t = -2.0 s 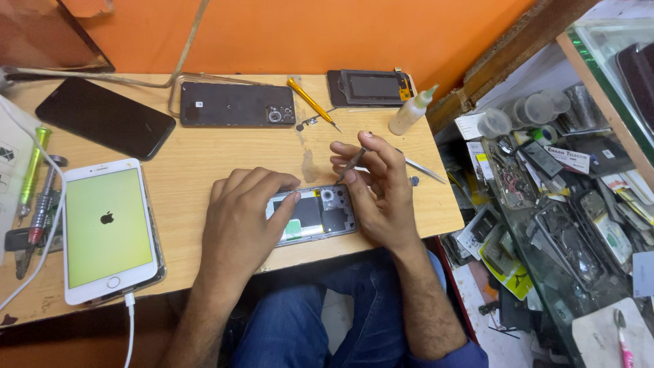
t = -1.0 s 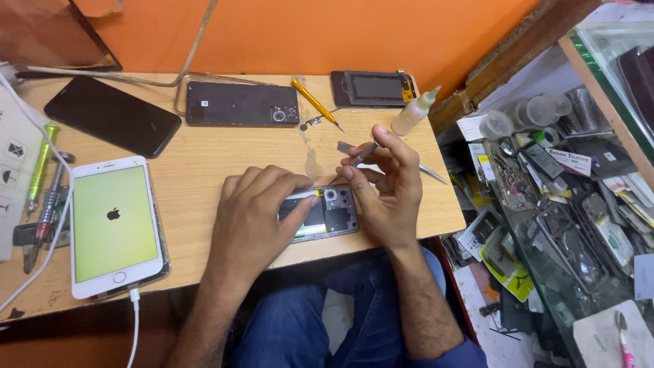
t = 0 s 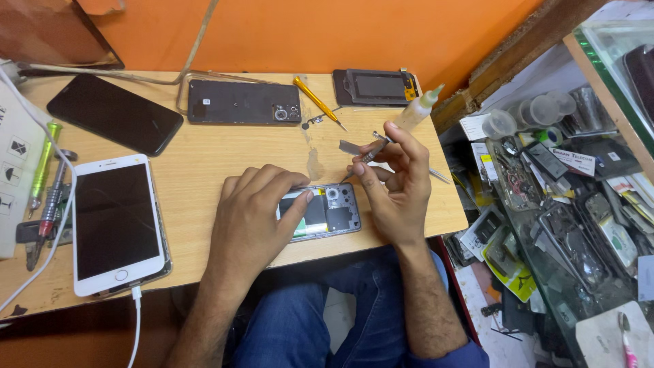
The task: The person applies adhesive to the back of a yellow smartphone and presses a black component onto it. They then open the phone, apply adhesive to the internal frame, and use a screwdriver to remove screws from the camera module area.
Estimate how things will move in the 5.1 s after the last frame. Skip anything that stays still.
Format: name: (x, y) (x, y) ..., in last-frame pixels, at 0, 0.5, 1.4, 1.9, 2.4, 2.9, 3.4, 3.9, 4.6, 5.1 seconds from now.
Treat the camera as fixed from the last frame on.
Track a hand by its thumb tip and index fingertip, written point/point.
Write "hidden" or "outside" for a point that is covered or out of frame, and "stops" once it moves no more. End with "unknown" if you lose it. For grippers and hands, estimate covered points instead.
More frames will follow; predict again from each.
silver precision screwdriver: (368, 156) (365, 157) (352, 162) (377, 150) (296, 73) (261, 71) (268, 79) stops
yellow-green precision screwdriver: (43, 166) (43, 166) (43, 166) (43, 166) (43, 166) (43, 166) (43, 166) (21, 172) (470, 261) (465, 230)
left hand: (310, 200)/(302, 186) (310, 200)/(302, 186) (309, 204)/(302, 185) (308, 203)/(301, 187) (302, 196)/(296, 185) (302, 194)/(296, 186) (287, 196)/(269, 166) (270, 186)/(258, 157) (292, 190)/(287, 185) (298, 192)/(292, 187)
right hand: (357, 168)/(389, 125) (356, 168)/(384, 127) (349, 168)/(362, 130) (365, 159)/(412, 113) (303, 79)/(289, 65) (252, 64)/(249, 59) (24, 135)/(9, 129) (12, 135)/outside (490, 266)/(486, 255) (436, 240)/(466, 206)

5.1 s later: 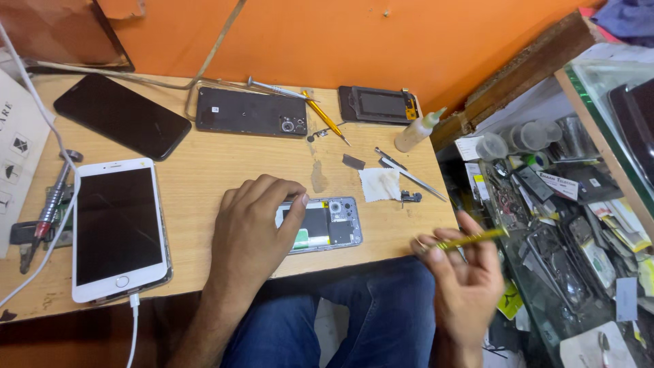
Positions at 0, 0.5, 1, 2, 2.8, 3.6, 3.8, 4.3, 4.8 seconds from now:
yellow-green precision screwdriver: (463, 241) (377, 168) (382, 167) (373, 171) (366, 172) (384, 169) (393, 168) (385, 172) (380, 178)
left hand: (305, 200)/(298, 194) (302, 202)/(298, 197) (310, 205)/(305, 196) (309, 202)/(303, 199) (309, 204)/(301, 199) (339, 200)/(331, 198) (342, 202)/(332, 197) (355, 192)/(343, 186) (345, 207)/(343, 179)
right hand: (435, 250)/(464, 218) (357, 189)/(402, 145) (359, 187)/(412, 143) (353, 191)/(395, 148) (352, 184)/(381, 149) (365, 183)/(411, 144) (375, 182)/(420, 145) (370, 187)/(408, 148) (371, 190)/(398, 161)

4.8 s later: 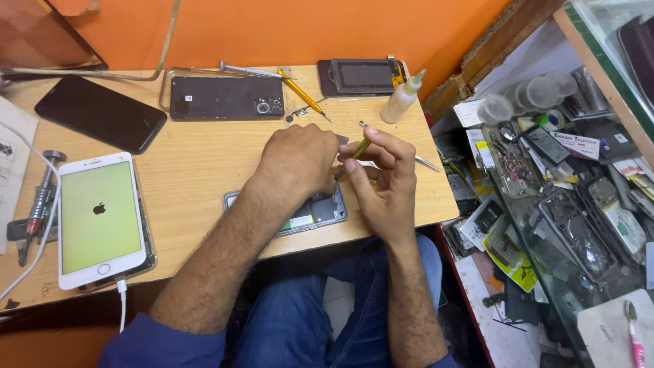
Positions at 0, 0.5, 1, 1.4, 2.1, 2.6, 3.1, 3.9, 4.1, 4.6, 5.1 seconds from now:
yellow-green precision screwdriver: (358, 152) (355, 156) (341, 158) (342, 157) (354, 172) (347, 149) (345, 145) (364, 149) (378, 142) (389, 145) (395, 147)
opened smartphone with exposed battery: (286, 211) (286, 211) (286, 211) (277, 203) (285, 197) (284, 205) (285, 204) (282, 207) stops
left hand: (327, 186)/(323, 157) (283, 131)/(279, 124) (227, 96)/(220, 83) (213, 88)/(213, 80) (288, 230)/(275, 168) (296, 242)/(265, 170) (299, 245)/(267, 174) (275, 210)/(265, 185) (280, 195)/(274, 188) (330, 175)/(327, 169) (332, 180)/(326, 161)
right hand: (348, 165)/(370, 132) (343, 165)/(364, 139) (332, 173)/(351, 144) (340, 163)/(345, 135) (345, 185)/(372, 157) (346, 159)/(368, 129) (336, 159)/(360, 121) (352, 162)/(387, 125) (366, 146)/(411, 118) (379, 150)/(424, 117) (382, 153)/(425, 125)

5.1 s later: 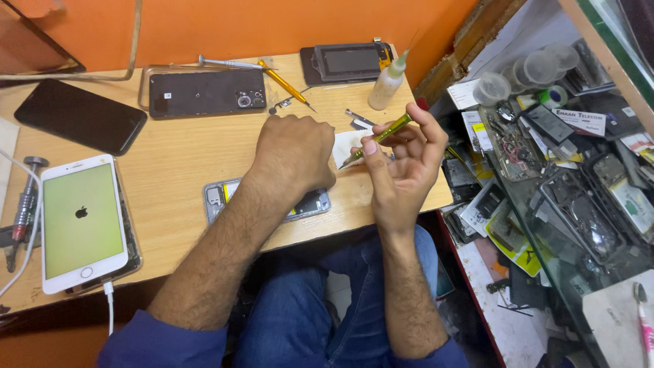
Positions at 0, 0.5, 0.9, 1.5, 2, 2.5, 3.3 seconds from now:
yellow-green precision screwdriver: (381, 137) (356, 158) (351, 161) (328, 178) (335, 167) (342, 158) (343, 159)
left hand: (320, 173)/(313, 154) (246, 116)/(238, 111) (205, 94)/(196, 82) (212, 91)/(207, 82) (267, 228)/(251, 189) (271, 229)/(251, 188) (292, 211)/(286, 191)
right hand: (367, 144)/(412, 112) (345, 169)/(376, 131) (340, 174)/(367, 135) (319, 191)/(341, 163) (337, 173)/(356, 149) (336, 159)/(366, 129) (330, 172)/(352, 136)

